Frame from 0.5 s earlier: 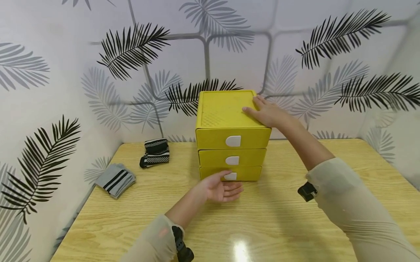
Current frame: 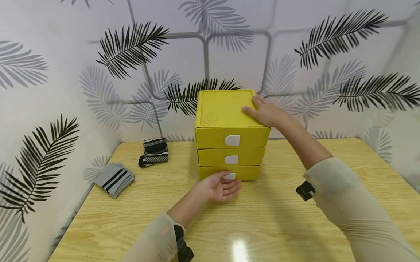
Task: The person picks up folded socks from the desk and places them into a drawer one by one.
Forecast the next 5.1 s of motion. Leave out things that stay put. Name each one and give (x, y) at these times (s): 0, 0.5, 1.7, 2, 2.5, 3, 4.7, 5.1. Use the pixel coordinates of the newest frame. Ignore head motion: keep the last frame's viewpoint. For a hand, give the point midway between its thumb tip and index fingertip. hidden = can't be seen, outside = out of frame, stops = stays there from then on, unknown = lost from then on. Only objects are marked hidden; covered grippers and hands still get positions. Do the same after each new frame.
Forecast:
yellow drawer with white tab: (230, 173) (230, 179) (232, 188) (232, 192) (232, 196) (234, 199) stops
left hand: (232, 172) (233, 181) (236, 197) (236, 204) (236, 213) (239, 220) unknown

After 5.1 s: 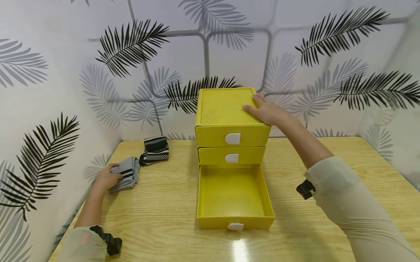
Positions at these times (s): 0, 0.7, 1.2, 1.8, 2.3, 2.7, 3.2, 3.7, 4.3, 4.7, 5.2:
gray socks with black stripes: hidden (125, 175) (126, 175) (128, 177) (129, 174) (130, 172) (139, 169) (161, 173) (194, 184) (210, 185) (231, 188)

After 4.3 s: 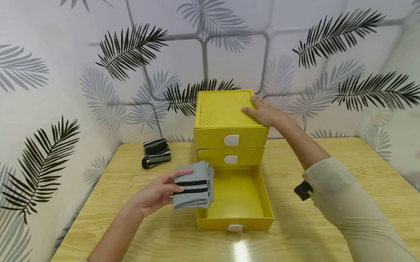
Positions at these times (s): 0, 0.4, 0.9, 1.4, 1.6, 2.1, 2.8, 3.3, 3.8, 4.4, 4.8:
gray socks with black stripes: (193, 186) (209, 186) (231, 190) (240, 191) (242, 194) (248, 198) stops
black and white patterned socks: (157, 153) (157, 153) (157, 153) (157, 153) (157, 153) (157, 153) (157, 153) (157, 153) (157, 152) (163, 160) (171, 168)
left hand: (191, 175) (205, 175) (224, 177) (234, 179) (237, 182) (243, 191) (231, 185) (180, 153) (170, 155) (178, 165) (185, 173)

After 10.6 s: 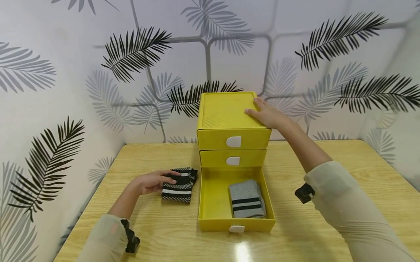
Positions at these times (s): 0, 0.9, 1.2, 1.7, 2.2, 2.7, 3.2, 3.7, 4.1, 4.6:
black and white patterned socks: (178, 184) (178, 182) (176, 181) (180, 182) (203, 190) (221, 196) (221, 196) stops
left hand: (182, 174) (180, 173) (178, 171) (181, 172) (201, 176) (219, 183) (216, 180) (209, 177) (235, 209) (240, 218)

